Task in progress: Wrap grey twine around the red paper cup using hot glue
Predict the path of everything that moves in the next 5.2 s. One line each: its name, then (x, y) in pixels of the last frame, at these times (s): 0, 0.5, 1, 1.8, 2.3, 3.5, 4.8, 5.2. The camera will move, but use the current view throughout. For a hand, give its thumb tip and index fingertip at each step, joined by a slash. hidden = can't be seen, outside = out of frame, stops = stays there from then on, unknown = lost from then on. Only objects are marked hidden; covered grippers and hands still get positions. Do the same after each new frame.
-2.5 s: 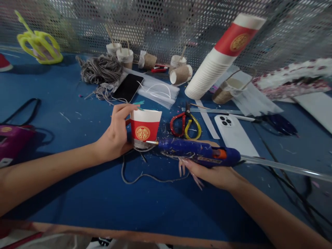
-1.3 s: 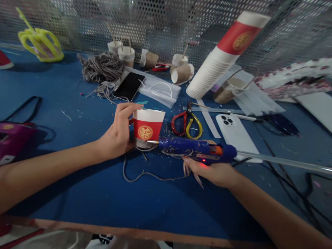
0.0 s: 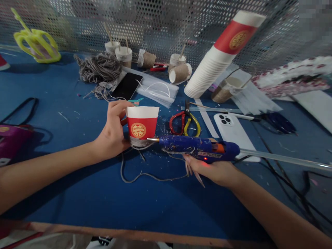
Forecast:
blue hot glue gun: (201, 148) (202, 147) (203, 146) (201, 143) (201, 142) (198, 133) stops
grey twine strand: (147, 174) (147, 174) (147, 174) (147, 174) (147, 174) (147, 174) (155, 177) (159, 176)
left hand: (148, 144)/(134, 104) (146, 142)/(132, 101) (147, 142)/(131, 101) (146, 145)/(128, 100) (147, 147)/(127, 100) (146, 142)/(130, 99) (149, 149)/(141, 113) (148, 145)/(138, 113)
right hand: (183, 158)/(189, 165) (184, 157)/(191, 169) (183, 155)/(193, 169) (184, 154)/(195, 167) (185, 152)/(197, 165) (164, 162)/(177, 157) (181, 152)/(194, 150) (174, 157)/(170, 153)

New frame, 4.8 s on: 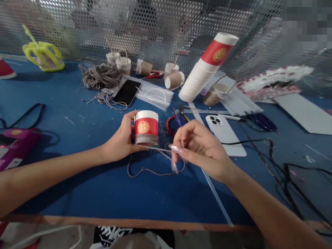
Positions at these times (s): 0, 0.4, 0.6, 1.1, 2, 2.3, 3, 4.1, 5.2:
red paper cup with twine-wrapped base: (146, 127) (144, 125) (143, 124) (141, 121) (143, 122) (146, 127) (152, 139) stops
grey twine strand: (156, 172) (159, 173) (159, 172) (151, 170) (152, 170) (159, 170) (165, 172) (162, 173) (161, 174)
left hand: (149, 147)/(142, 116) (148, 144)/(139, 116) (148, 142)/(138, 115) (148, 137)/(133, 114) (151, 138)/(133, 115) (152, 145)/(137, 119) (155, 158)/(152, 121) (152, 160)/(153, 115) (148, 161)/(149, 122)
right hand: (176, 146)/(187, 144) (171, 153)/(168, 150) (166, 147)/(169, 143) (149, 142)/(153, 144) (149, 146)/(152, 155) (174, 135)/(177, 151) (158, 123)/(166, 137) (164, 136)/(170, 150) (166, 139)/(170, 153)

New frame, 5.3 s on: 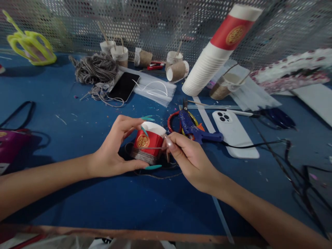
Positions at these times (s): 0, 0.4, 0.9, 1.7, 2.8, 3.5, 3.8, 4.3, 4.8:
left hand: (145, 165)/(143, 121) (147, 168)/(137, 123) (147, 169)/(136, 122) (146, 167)/(137, 123) (147, 167)/(141, 124) (146, 168)/(139, 123) (145, 165)/(141, 124) (145, 164)/(140, 125) (147, 161)/(156, 125)
right hand: (166, 140)/(170, 156) (167, 140)/(168, 156) (168, 141)/(166, 156) (167, 144)/(172, 161) (167, 147)/(174, 160) (167, 147)/(173, 160) (167, 147)/(173, 160) (167, 147)/(173, 160) (166, 144)/(171, 159)

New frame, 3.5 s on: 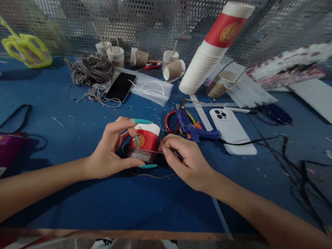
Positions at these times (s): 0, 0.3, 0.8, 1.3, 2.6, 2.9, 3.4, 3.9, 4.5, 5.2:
left hand: (143, 167)/(133, 123) (143, 165)/(136, 123) (142, 164)/(135, 124) (145, 160)/(151, 124) (141, 165)/(137, 129) (143, 165)/(139, 129) (141, 165)/(137, 130) (141, 160)/(154, 123) (143, 158)/(149, 126) (142, 161)/(141, 138)
right hand: (164, 146)/(170, 159) (164, 146)/(170, 159) (164, 146)/(170, 159) (163, 143)/(167, 158) (161, 149)/(164, 159) (160, 150)/(162, 159) (159, 151)/(161, 159) (160, 148)/(162, 158) (165, 149)/(167, 160) (164, 147)/(165, 157)

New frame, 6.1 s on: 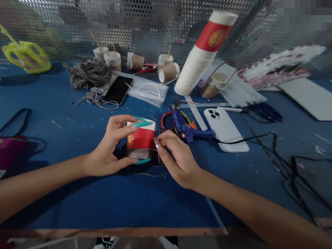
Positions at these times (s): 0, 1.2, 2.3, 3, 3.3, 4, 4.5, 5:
red paper cup with twine-wrapped base: (141, 138) (137, 134) (134, 126) (137, 128) (138, 131) stops
blue hot glue gun: (185, 129) (185, 129) (188, 130) (217, 121) (203, 140) (191, 149) stops
left hand: (138, 158)/(137, 126) (142, 153)/(133, 112) (138, 142)/(125, 112) (137, 144)/(130, 112) (140, 146)/(137, 113) (140, 146)/(141, 114) stops
right hand: (158, 144)/(160, 155) (158, 148)/(164, 162) (192, 139)/(190, 120) (199, 128)/(201, 134) (179, 148)/(190, 155) (174, 152)/(183, 160) stops

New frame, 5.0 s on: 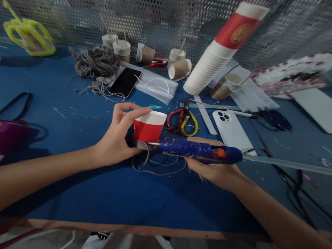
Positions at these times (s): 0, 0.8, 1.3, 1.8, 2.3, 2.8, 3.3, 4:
blue hot glue gun: (201, 151) (205, 150) (206, 150) (206, 149) (208, 149) (208, 149) (209, 149) (211, 148)
left hand: (147, 144)/(151, 110) (147, 143)/(148, 109) (145, 142)/(144, 110) (146, 142)/(142, 108) (145, 141)/(141, 108) (147, 142)/(141, 108) (147, 143)/(140, 107) (148, 142)/(139, 105)
right hand: (183, 156)/(194, 162) (186, 156)/(195, 161) (187, 154)/(197, 160) (186, 154)/(196, 158) (189, 154)/(198, 158) (190, 153)/(201, 158) (190, 154)/(199, 159) (192, 151)/(204, 156)

